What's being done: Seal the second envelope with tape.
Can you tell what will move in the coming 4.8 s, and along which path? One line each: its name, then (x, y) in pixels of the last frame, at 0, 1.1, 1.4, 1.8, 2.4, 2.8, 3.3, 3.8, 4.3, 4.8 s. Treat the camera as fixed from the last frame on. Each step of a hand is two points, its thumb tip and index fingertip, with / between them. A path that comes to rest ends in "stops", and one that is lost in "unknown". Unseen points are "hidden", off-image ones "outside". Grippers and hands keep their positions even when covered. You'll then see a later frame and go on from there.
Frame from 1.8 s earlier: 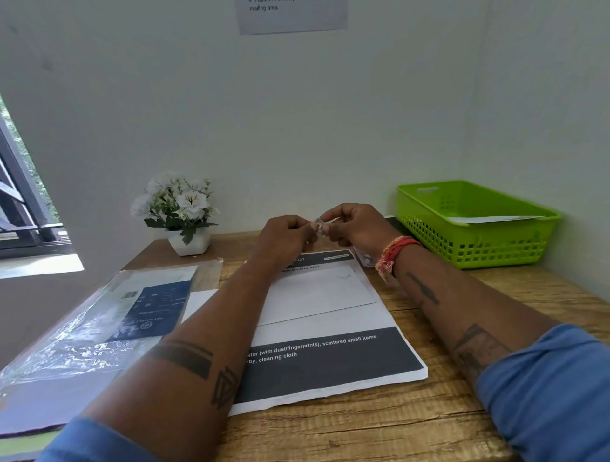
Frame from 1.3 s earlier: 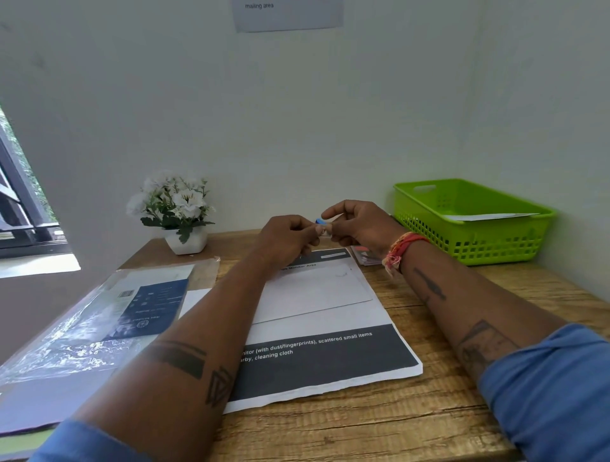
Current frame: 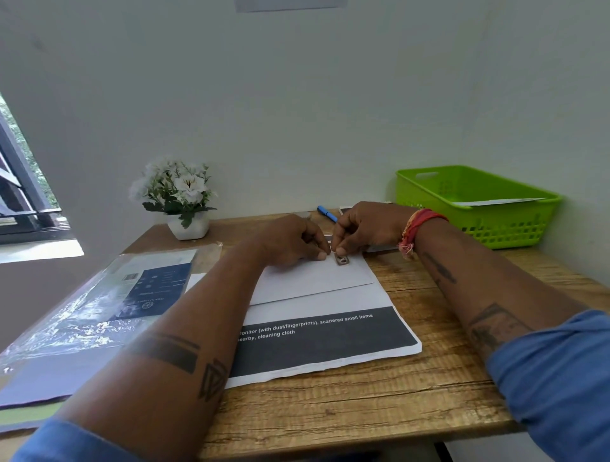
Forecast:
small postage stamp: (341, 258) (342, 260) (344, 260) (339, 262) (341, 260) (343, 260) (343, 260) (338, 249) (337, 227) (343, 216)
white envelope: (283, 281) (283, 281) (283, 281) (283, 281) (283, 281) (283, 281) (288, 281) (287, 281) (288, 270) (290, 257)
left hand: (325, 256)/(327, 251) (337, 250)/(319, 248) (336, 250)/(319, 247) (336, 251)/(319, 248) (336, 250)/(321, 246) (336, 249)/(322, 245) (333, 242)/(318, 243) (329, 244)/(320, 244) (329, 219)/(326, 223) (319, 215)/(320, 209)
right hand: (338, 252)/(334, 248) (340, 261)/(348, 246) (341, 254)/(351, 248) (333, 257)/(348, 252) (336, 264)/(348, 253) (339, 249)/(350, 248) (338, 248)/(351, 249) (336, 241)/(344, 241) (342, 240)/(336, 224) (343, 224)/(342, 218)

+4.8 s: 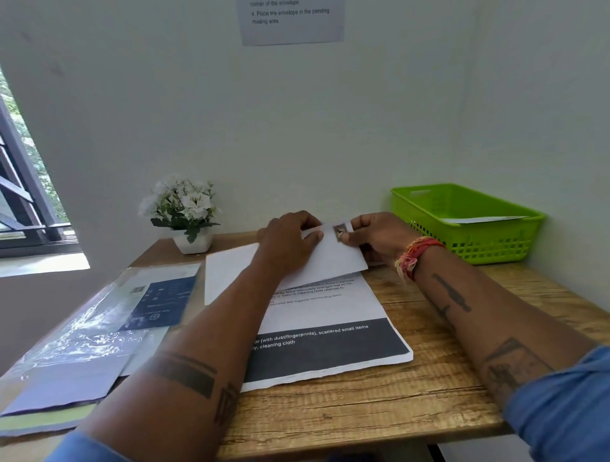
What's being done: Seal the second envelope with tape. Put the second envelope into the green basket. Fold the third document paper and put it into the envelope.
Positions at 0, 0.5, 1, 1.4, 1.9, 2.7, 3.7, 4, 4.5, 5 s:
small postage stamp: (340, 231) (370, 212) (378, 207) (379, 217) hidden hidden hidden hidden hidden hidden
white envelope: (290, 271) (313, 236) (322, 223) (317, 224) (354, 208) (480, 218) (489, 217) stops
printed document with dark bands: (313, 312) (313, 312) (313, 312) (313, 312) (313, 312) (313, 312) (311, 305) (308, 301) (293, 286) (280, 269)
left hand: (318, 231)/(318, 225) (261, 219)/(232, 215) (259, 210)/(264, 230) (256, 209)/(261, 222) (310, 212)/(317, 220) (433, 223)/(432, 229) (304, 262)/(291, 260) (301, 268)/(285, 257) (321, 245)/(302, 235) (311, 278)/(323, 268)
right hand: (340, 239)/(339, 234) (368, 217)/(367, 214) (374, 213)/(376, 208) (369, 216)/(371, 214) (399, 217)/(403, 220) (510, 202)/(516, 208) (305, 262)/(310, 257) (313, 254)/(308, 242) (339, 240)/(341, 236) (336, 236)/(341, 235)

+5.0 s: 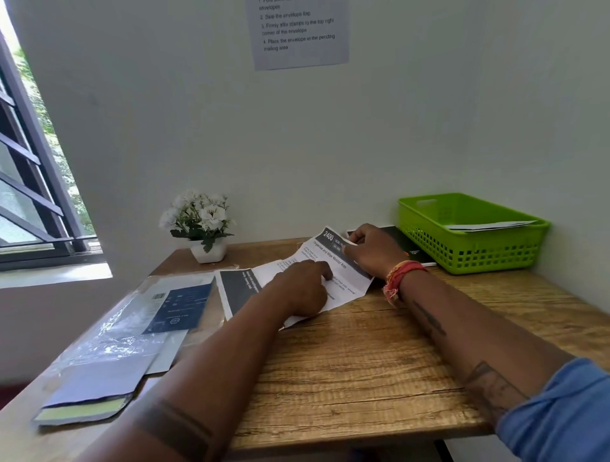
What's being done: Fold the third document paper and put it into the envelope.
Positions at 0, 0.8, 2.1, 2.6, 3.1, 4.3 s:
printed document with dark bands: (291, 276) (288, 301) (284, 298) stops
left hand: (320, 285)/(332, 275) (296, 251)/(298, 246) (324, 291)/(316, 269) (325, 294)/(316, 276) (319, 316)/(321, 283) (316, 317)/(317, 280)
right hand: (344, 245)/(348, 244) (329, 272)/(325, 270) (343, 306)/(344, 289) (332, 287)/(336, 280) (326, 294)/(328, 286) (328, 260)/(326, 260)

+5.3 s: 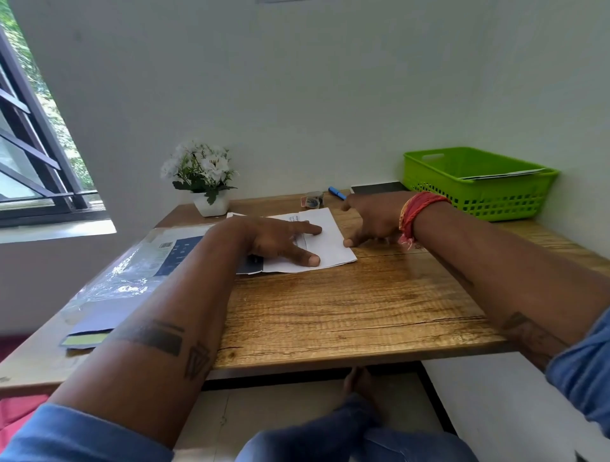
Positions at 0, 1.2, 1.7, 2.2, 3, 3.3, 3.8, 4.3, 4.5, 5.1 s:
printed document with dark bands: (297, 242) (297, 244) (309, 239) (319, 235) (301, 242) stops
left hand: (324, 262)/(323, 230) (320, 260)/(322, 228) (336, 255)/(334, 223) (344, 246)/(338, 221) (301, 220)/(290, 205) (300, 230)/(295, 211) (308, 229)/(312, 220) (304, 230)/(319, 218) stops
right hand: (345, 241)/(344, 205) (311, 213)/(316, 209) (328, 205)/(330, 185) (327, 203)/(335, 204) (316, 219)/(308, 217) (312, 221)/(306, 221) (314, 223)/(310, 221) (319, 224)/(324, 221) (321, 227)/(324, 222) (326, 239)/(328, 230)

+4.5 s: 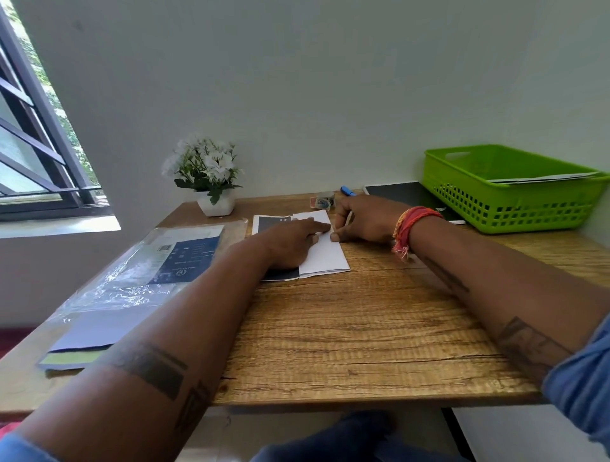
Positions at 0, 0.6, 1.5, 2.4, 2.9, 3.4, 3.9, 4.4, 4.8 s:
printed document with dark bands: (309, 251) (308, 251) (308, 249) (315, 263) (315, 263) (316, 263) (316, 263) (316, 263) (324, 259)
left hand: (312, 236)/(329, 223) (313, 235)/(328, 222) (312, 235)/(328, 222) (328, 246)/(336, 231) (329, 245)/(335, 231) (328, 245)/(335, 229) (328, 246)/(335, 230) (329, 245)/(336, 228) (332, 239)/(336, 228)
right hand: (331, 233)/(335, 228) (336, 247)/(339, 237) (347, 266)/(341, 245) (371, 224)/(338, 227) (351, 220)/(333, 219) (341, 243)/(345, 215) (347, 262)/(343, 225) (351, 277)/(336, 232) (336, 227)/(332, 215)

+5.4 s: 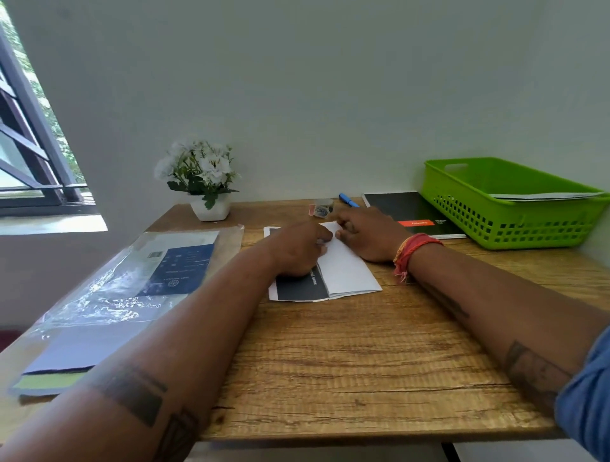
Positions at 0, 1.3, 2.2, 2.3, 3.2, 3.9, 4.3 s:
left hand: (323, 245)/(330, 236) (341, 252)/(320, 229) (316, 230)/(323, 223) (309, 223)/(323, 222) (297, 240)/(300, 209) (314, 241)/(320, 230) (319, 242)/(319, 228)
right hand: (336, 231)/(326, 222) (327, 238)/(342, 221) (321, 215)/(317, 211) (316, 226)/(311, 220) (324, 242)/(318, 237) (328, 247)/(332, 239) (335, 265)/(338, 249)

